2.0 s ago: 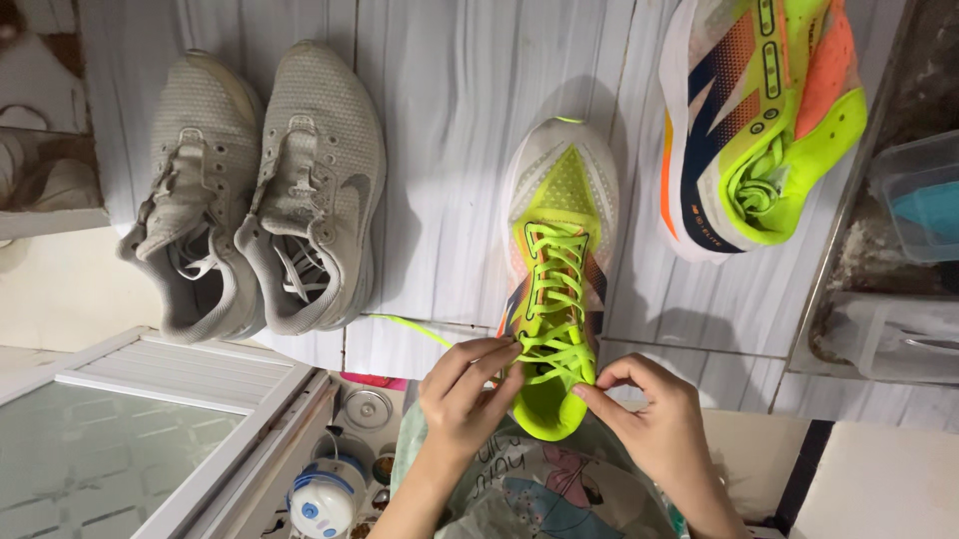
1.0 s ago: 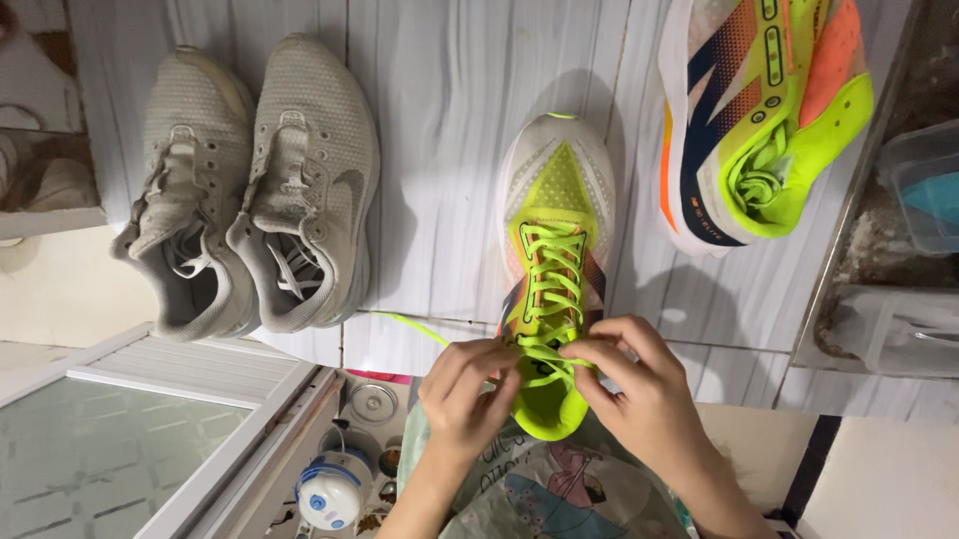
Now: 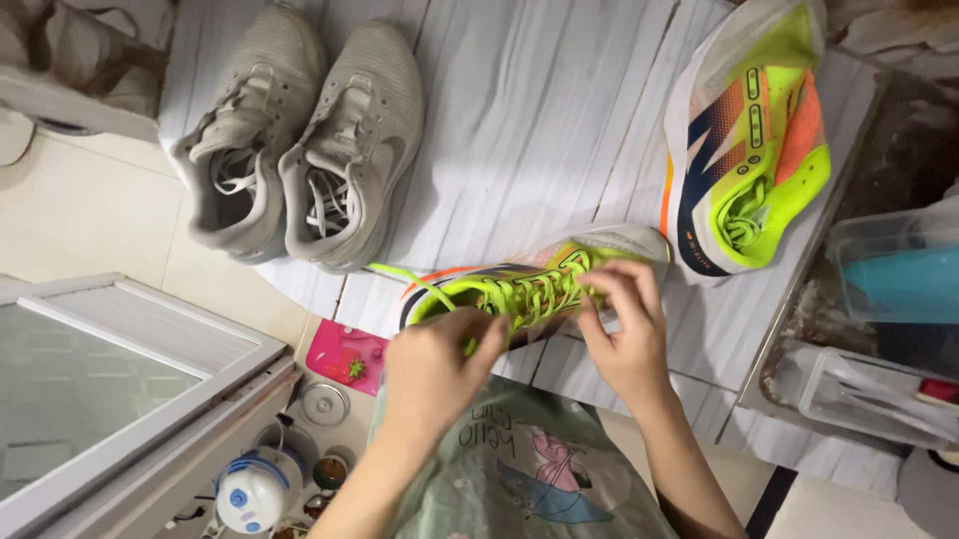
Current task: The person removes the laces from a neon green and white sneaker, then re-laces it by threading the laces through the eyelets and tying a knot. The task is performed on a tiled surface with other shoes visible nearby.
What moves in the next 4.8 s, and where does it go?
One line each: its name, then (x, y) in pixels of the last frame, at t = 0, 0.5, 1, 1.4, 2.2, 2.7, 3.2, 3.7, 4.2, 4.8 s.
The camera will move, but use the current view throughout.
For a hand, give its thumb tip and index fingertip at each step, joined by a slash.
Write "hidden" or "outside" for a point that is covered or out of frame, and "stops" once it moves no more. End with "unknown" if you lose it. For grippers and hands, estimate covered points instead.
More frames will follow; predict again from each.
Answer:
laced neon green and white sneaker: (533, 292) (532, 298) (534, 300) (530, 299) (531, 289) (530, 287) (519, 304) (512, 288) (485, 292) (494, 306)
left hand: (504, 320)/(486, 316) (489, 304)/(502, 316) (481, 337)/(483, 324) (509, 328)/(514, 323) (500, 350)/(524, 312) (467, 375)/(472, 359) (436, 335)/(428, 302) (422, 403)/(426, 385) (336, 428)/(355, 424) (438, 359)/(451, 356)
right hand: (581, 303)/(581, 279) (582, 295)/(585, 258) (585, 289)/(588, 259) (572, 300)/(575, 281) (589, 291)/(583, 255) (607, 290)/(606, 268) (491, 386)/(507, 372) (458, 384)/(473, 384) (416, 391)/(441, 375) (495, 380)/(492, 378)

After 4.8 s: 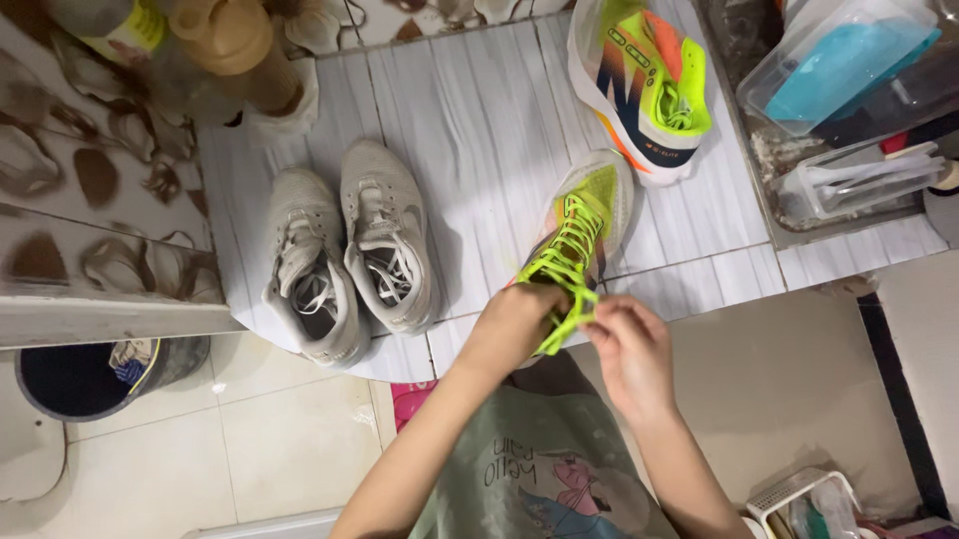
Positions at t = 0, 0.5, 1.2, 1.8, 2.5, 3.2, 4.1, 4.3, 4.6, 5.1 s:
laced neon green and white sneaker: (571, 252) (566, 245) (563, 254) (570, 241) (556, 236) (527, 226) (487, 47) (518, 41) (659, 14) (622, 54)
unlaced neon green and white sneaker: (641, 78) (641, 78) (641, 78) (641, 78) (641, 78) (633, 67) (561, 199) (575, 209) (584, 178) (584, 178)
left hand: (556, 314)/(564, 307) (519, 308)/(528, 293) (507, 295)/(507, 284) (518, 322)/(521, 273) (521, 348)/(510, 307) (517, 331)/(487, 321) (541, 195)/(499, 208) (565, 187)/(523, 197) (689, 154)/(665, 150) (671, 145)/(656, 122)
right hand: (606, 311)/(603, 309) (546, 300)/(546, 290) (545, 380)/(518, 353) (528, 306)/(524, 302) (546, 326)/(537, 312) (634, 160)/(639, 113) (580, 299)/(588, 277) (589, 291)/(582, 249) (677, 118)/(674, 91) (653, 95)/(656, 112)

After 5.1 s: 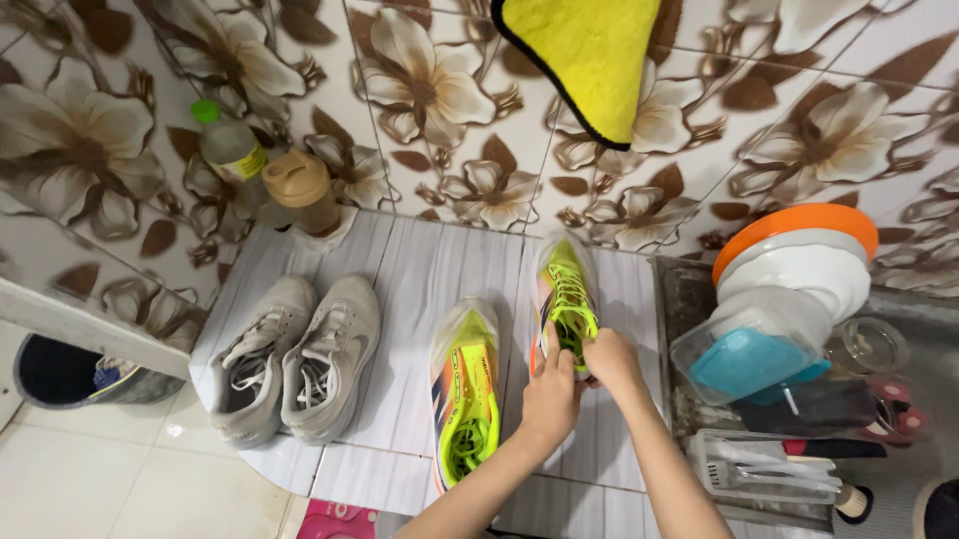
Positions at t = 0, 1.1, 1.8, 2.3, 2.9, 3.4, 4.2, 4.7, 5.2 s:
unlaced neon green and white sneaker: (466, 397) (471, 406) (477, 405) (474, 365) stops
loose neon green shoelace: (469, 442) (460, 474) (491, 446) (546, 469) outside outside outside outside outside
left hand: (581, 388)/(569, 365) (443, 453)/(438, 415) (453, 450)/(445, 419) (447, 415)/(441, 375) (305, 527)/outside outside outside outside outside
right hand: (587, 339)/(591, 352) (474, 481)/(470, 448) (518, 415)/(508, 401) (616, 428)/(599, 438) outside outside outside outside (492, 529)/outside

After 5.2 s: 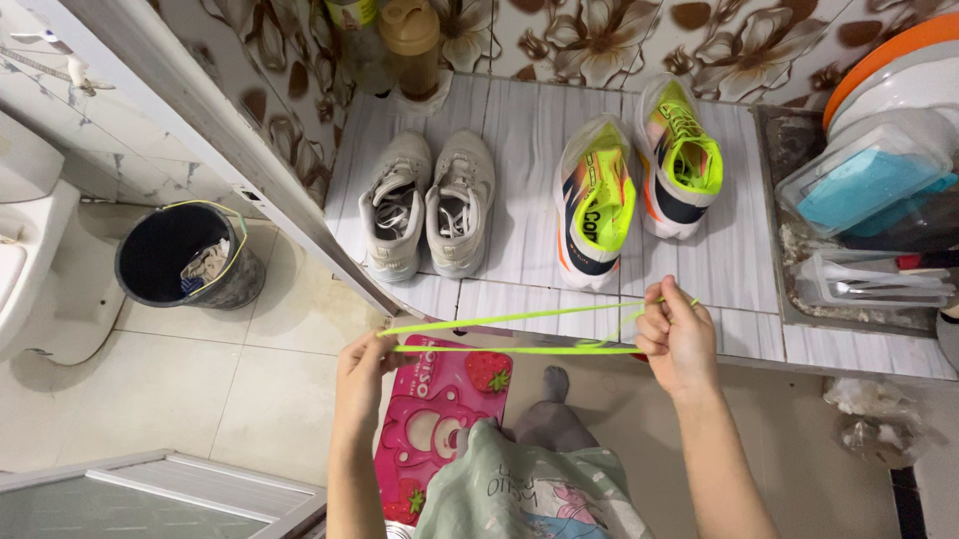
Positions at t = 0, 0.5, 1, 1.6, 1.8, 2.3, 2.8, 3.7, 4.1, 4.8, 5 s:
loose neon green shoelace: (532, 329) (563, 364) (520, 379) (509, 338) (555, 355) (591, 324) (573, 330) (552, 362) (582, 334) (579, 341) (574, 343)
left hand: (388, 331)/(401, 348) (474, 327)/(514, 347) (428, 273)/(437, 267) (582, 371)/(573, 380) (570, 383)/(543, 402) (528, 406)/(508, 427) (553, 339)/(561, 302) (543, 314)/(536, 321) (574, 342)/(575, 335) (576, 350)/(582, 333) (563, 349)/(572, 327)
right hand: (671, 279)/(653, 298) (580, 329)/(587, 358) (557, 423)/(583, 446) (561, 323)/(536, 342) (569, 303)/(564, 319) (663, 240)/(647, 248) (590, 308)/(575, 323) (586, 333)/(575, 318) (605, 337)/(615, 316) (592, 335)/(585, 320) (596, 332)/(590, 315)

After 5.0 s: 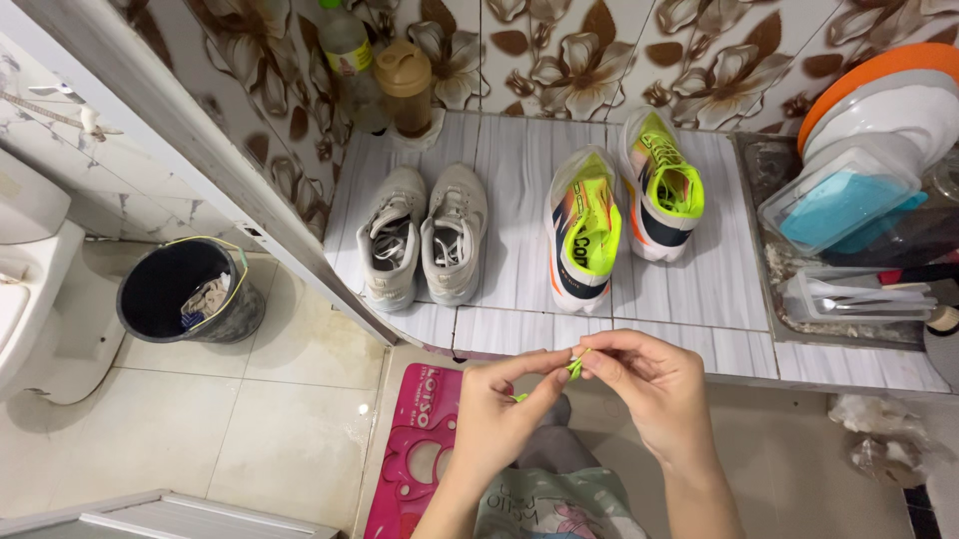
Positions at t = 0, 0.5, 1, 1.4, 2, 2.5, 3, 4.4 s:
loose neon green shoelace: (571, 370) (570, 358) (569, 360) (568, 337) (561, 335) (527, 388) (523, 377) (545, 370)
left hand: (561, 376)/(568, 354) (563, 369)/(567, 351) (571, 371)/(568, 361) (547, 377)/(548, 369) (520, 388)/(523, 383) (522, 380)/(524, 375) (506, 396)/(513, 402) (532, 380)/(527, 376)
right hand: (592, 358)/(586, 341) (597, 342)/(594, 323) (595, 324)/(592, 307) (600, 294)/(599, 278) (620, 271)/(621, 255) (530, 380)/(517, 367) (548, 360)/(549, 354) (550, 369)/(555, 363)

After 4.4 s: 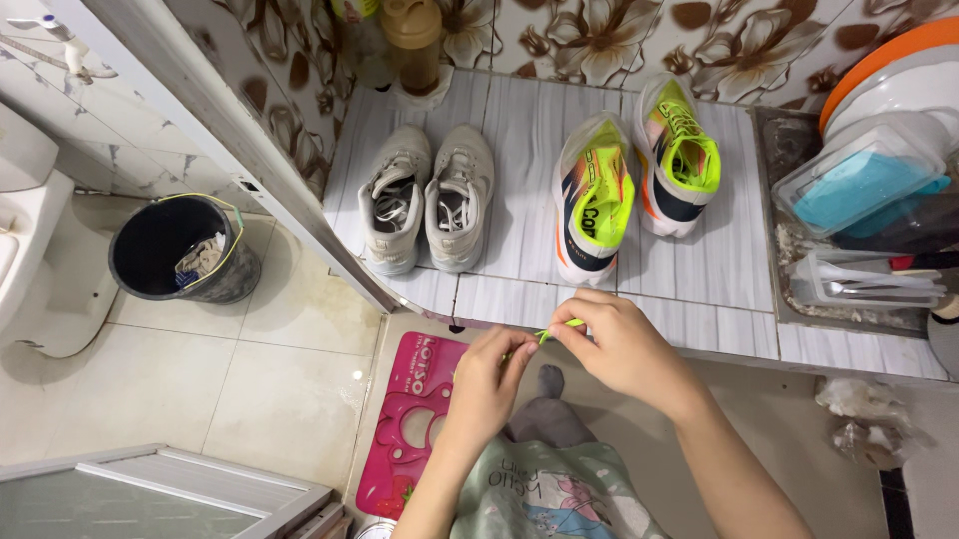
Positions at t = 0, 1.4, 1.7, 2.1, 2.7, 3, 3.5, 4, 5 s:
loose neon green shoelace: (548, 334) (546, 361) (521, 353) (518, 348) (539, 356) (540, 353) (548, 327) (548, 323) (555, 329)
left hand: (534, 343)/(529, 339) (522, 362)/(526, 361) (506, 332)/(499, 311) (527, 369)/(528, 365) (526, 414)/(519, 413) (509, 434)/(498, 435) (531, 401)/(505, 324) (544, 345)/(545, 345) (511, 405)/(500, 413)
right hand: (554, 332)/(558, 327) (551, 360)/(541, 360) (528, 365)/(523, 374) (527, 351)/(514, 349) (558, 319)/(547, 318) (571, 296)/(562, 294) (574, 289)/(563, 286) (555, 311)/(546, 311) (600, 266)/(592, 264)

